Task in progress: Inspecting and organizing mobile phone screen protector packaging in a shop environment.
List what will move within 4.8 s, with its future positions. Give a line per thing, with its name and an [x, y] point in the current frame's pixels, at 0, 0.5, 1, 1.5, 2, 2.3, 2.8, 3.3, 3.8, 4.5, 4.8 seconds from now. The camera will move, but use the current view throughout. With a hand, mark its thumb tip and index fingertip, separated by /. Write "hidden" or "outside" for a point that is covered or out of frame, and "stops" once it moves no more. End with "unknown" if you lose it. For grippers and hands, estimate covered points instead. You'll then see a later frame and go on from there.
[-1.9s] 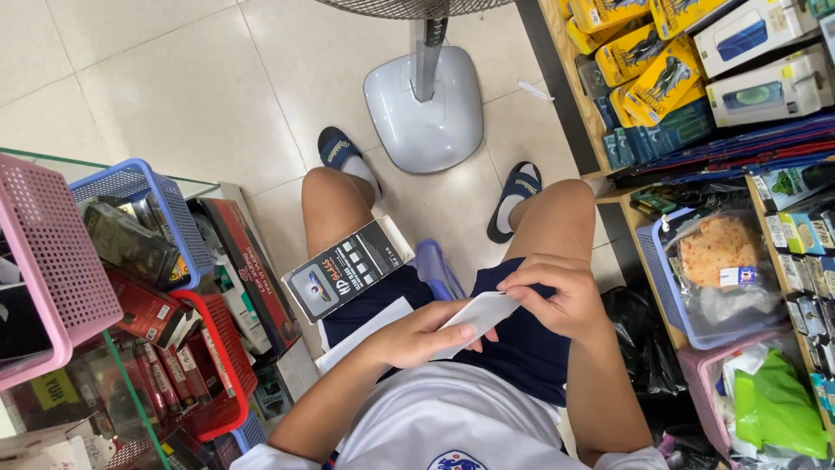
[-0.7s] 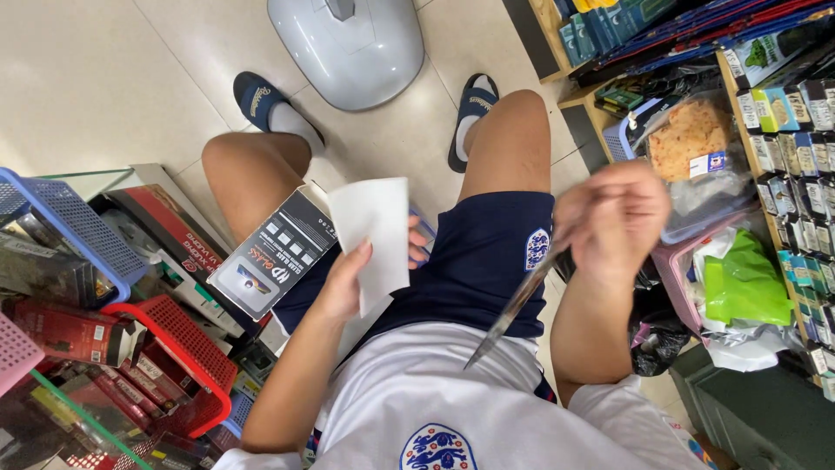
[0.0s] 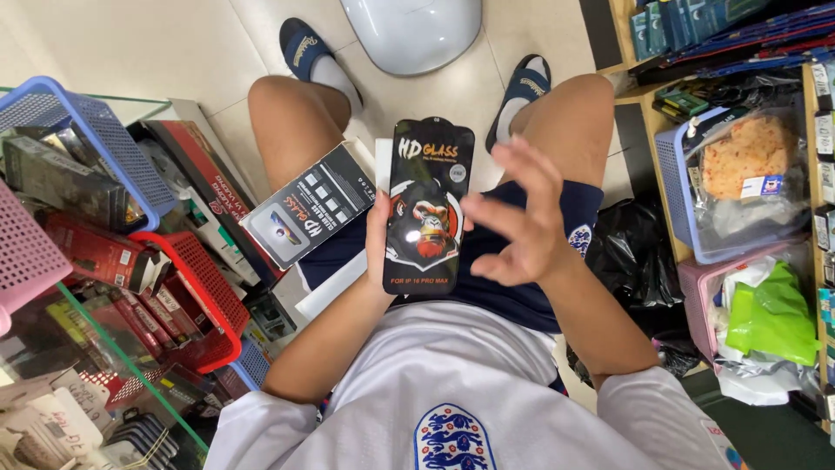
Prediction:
white protector sleeve: [384, 167] [366, 165] [367, 173] [394, 194] [401, 208] [407, 210] [427, 234] [431, 229] [431, 224] [429, 235] [432, 234]
black HD Glass gorilla screen protector: [427, 209] [414, 205] [422, 204] [442, 220] [444, 236] [450, 238] [477, 215] [569, 200] [544, 189] [524, 185] [523, 185]
left hand: [374, 190]/[448, 195] [361, 184]/[440, 169] [371, 196]/[428, 183] [389, 220]/[457, 215] [393, 237]/[472, 249] [399, 244]/[478, 253] [450, 244]/[458, 215] [434, 234]/[426, 214] [430, 232]/[423, 202] [434, 227]/[429, 205] [436, 227]/[431, 209]
right hand: [479, 261]/[476, 194] [421, 354]/[385, 291] [465, 320]/[402, 248] [497, 281]/[417, 197] [513, 241]/[430, 158] [523, 231]/[442, 139] [487, 211]/[483, 184] [622, 204]/[663, 175] [602, 192]/[640, 174] [565, 172]/[628, 155] [562, 172]/[623, 154]

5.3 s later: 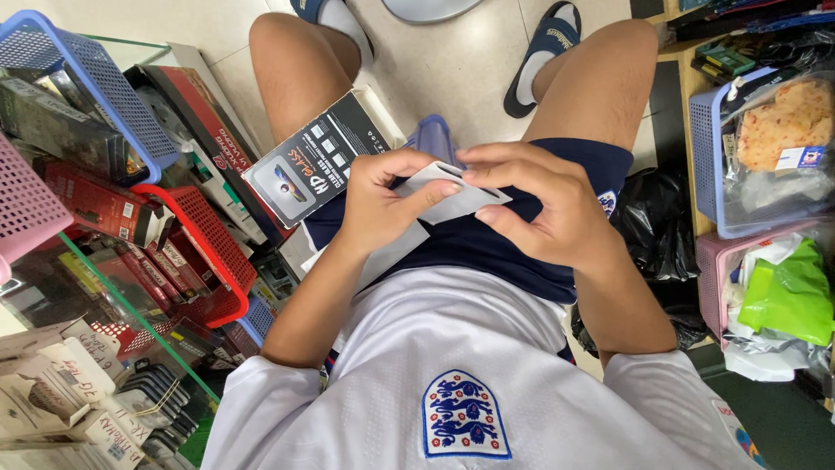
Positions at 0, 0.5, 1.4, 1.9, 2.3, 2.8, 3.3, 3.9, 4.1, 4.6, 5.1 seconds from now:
black HD Glass cardboard box: [317, 158] [317, 158] [323, 138] [349, 148] [349, 158] [316, 167] [322, 182] stops
white protector sleeve: [450, 196] [486, 159] [466, 162] [458, 172] hidden hidden hidden hidden hidden hidden hidden
white protector sleeve: [391, 252] [391, 252] [391, 252] [391, 252] [391, 252] [361, 247] [390, 218] [470, 242] [491, 234] [462, 202] [495, 192]
pale blue clear screen protector: hidden hidden hidden hidden hidden hidden hidden hidden hidden [591, 173] [481, 237]
left hand: [451, 187]/[448, 173] [385, 163]/[351, 93] [360, 173]/[325, 85] [393, 198]/[402, 113] [388, 203]/[386, 102] [386, 191]/[343, 104] [364, 165]/[340, 113] [457, 274]/[505, 228] [464, 267]/[499, 221] [437, 244]/[465, 211] [454, 224]/[525, 204]
right hand: [476, 211]/[470, 178] [533, 151]/[546, 139] [534, 183]/[545, 162] [494, 213]/[505, 129] [442, 191]/[437, 157] [410, 228]/[416, 210] [458, 184]/[464, 168] [519, 211]/[527, 198] [523, 210]/[531, 199] [680, 159]/[699, 150] [545, 172]/[606, 92]

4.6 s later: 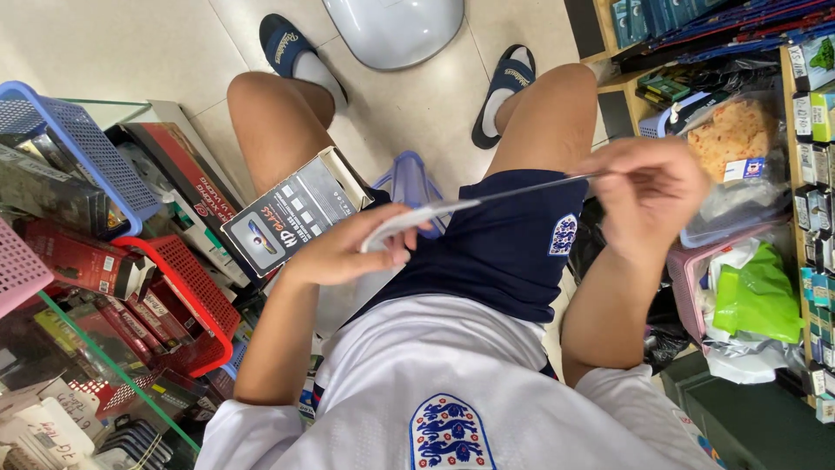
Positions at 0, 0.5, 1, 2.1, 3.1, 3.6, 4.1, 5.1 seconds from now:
white protector sleeve: [415, 221] [437, 211] [401, 145] [358, 112] [396, 207] [392, 233] [395, 225] [396, 232]
pale blue clear screen protector: [535, 188] [442, 253] [413, 224] [401, 188] [441, 219] [595, 162] [584, 168] [466, 167]
left hand: [404, 263]/[429, 230] [413, 242]/[483, 220] [377, 238]/[453, 218] [355, 191]/[410, 174] [397, 265]/[440, 213] [397, 216]/[397, 206] [405, 219]/[396, 182] [406, 208]/[404, 192]
right hand: [606, 170]/[622, 162] [493, 189]/[537, 116] [470, 240]/[494, 169] [405, 349]/[365, 285] [461, 217]/[465, 172] [637, 175]/[668, 142] [608, 186]/[669, 138] [499, 189]/[534, 135]

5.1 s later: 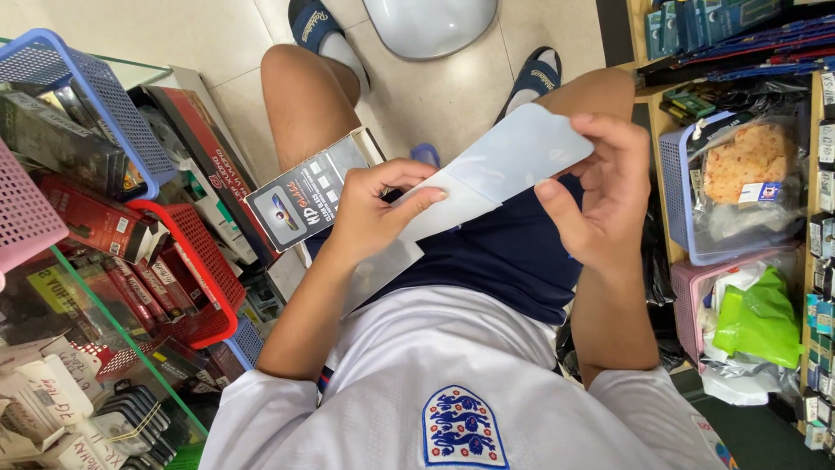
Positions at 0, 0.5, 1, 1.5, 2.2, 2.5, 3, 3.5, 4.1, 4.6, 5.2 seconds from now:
black HD Glass cardboard box: [308, 191] [308, 191] [308, 191] [329, 174] [347, 163] [355, 164] [386, 223] [320, 165] [318, 213] stops
white protector sleeve: [444, 211] [441, 203] [474, 181] [451, 140] [494, 190] [476, 194] [404, 242] hidden hidden hidden hidden
pale blue clear screen protector: [509, 157] [450, 175] hidden hidden hidden hidden hidden hidden hidden hidden hidden
white protector sleeve: [382, 268] [382, 268] [382, 268] [382, 268] [382, 268] [382, 268] [382, 268] [355, 262] [380, 250] [422, 253] [490, 266]
black and gold Super Glass screen protector: hidden hidden hidden hidden hidden hidden hidden hidden hidden [485, 209] [474, 227]
left hand: [439, 195]/[438, 178] [432, 190]/[427, 172] [389, 178]/[364, 156] [365, 206]/[354, 128] [395, 193]/[383, 138] [399, 202]/[388, 150] [410, 255]/[350, 168] [370, 201]/[344, 113] [381, 175]/[358, 125] [431, 249]/[471, 236] [491, 284]/[502, 231]
right hand: [540, 182]/[583, 130] [468, 214]/[471, 182] [487, 184]/[482, 170] [508, 179]/[524, 151] [550, 217]/[565, 191] [526, 216]/[536, 178] [525, 290]/[512, 207] [383, 255]/[394, 225] [420, 217]/[428, 213] [474, 234]/[487, 229] [517, 246]/[518, 235]

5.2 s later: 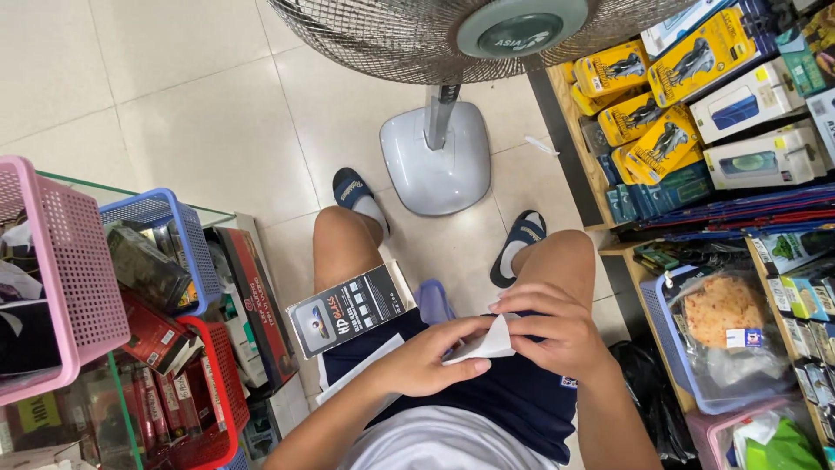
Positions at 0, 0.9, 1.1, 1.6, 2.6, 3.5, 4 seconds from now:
white protector sleeve: [483, 342] [427, 320] [407, 355] [388, 270] [415, 276] [442, 304] [437, 306]
black and gold Super Glass screen protector: [471, 315] [458, 336] [429, 293] [432, 287] [447, 299] [553, 296] [502, 270]
left hand: [486, 366]/[495, 324] [418, 350]/[490, 342] [381, 293]/[460, 289] [386, 286]/[452, 275] [413, 283]/[468, 303] [427, 303]/[427, 289] [428, 296]/[431, 282]
right hand: [507, 335]/[507, 324] [486, 298]/[479, 271] [454, 352]/[459, 315] [421, 414]/[401, 357] [478, 297]/[437, 232] [596, 299]/[618, 280] [517, 265]/[551, 240]

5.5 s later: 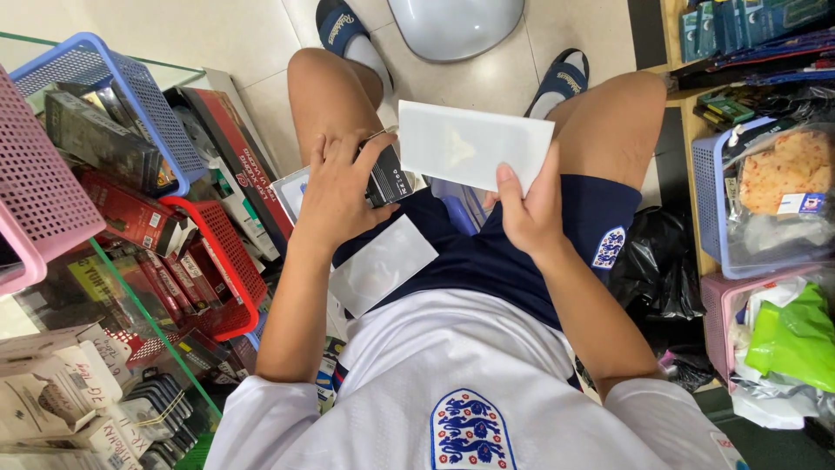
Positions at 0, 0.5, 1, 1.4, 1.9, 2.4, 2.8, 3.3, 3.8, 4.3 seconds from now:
black HD Glass cardboard box: [350, 178] [342, 161] [343, 163] [348, 164] [381, 177] [351, 166] [349, 185] stops
white protector sleeve: [474, 148] [484, 197] [484, 200] [476, 198] [439, 198] hidden hidden hidden hidden hidden
white protector sleeve: [382, 265] [382, 265] [382, 265] [382, 265] [382, 265] [371, 262] [378, 247] [398, 227] [468, 282] [518, 298]
left hand: [393, 212]/[392, 135] [379, 201]/[363, 135] [380, 199]/[370, 136] [389, 209]/[390, 145] [409, 218]/[404, 152] [398, 206]/[375, 105] [391, 166]/[364, 116] [389, 175]/[370, 125] [458, 317]/[502, 257] [492, 315]/[530, 275]
right hand: [502, 167]/[516, 147] [527, 216]/[549, 182] [519, 226]/[544, 198] [513, 216]/[537, 189] [455, 250]/[489, 162] [407, 250]/[417, 210] [424, 229]/[421, 219] [455, 211]/[469, 196] [503, 259]/[511, 251] [550, 267]/[556, 255]

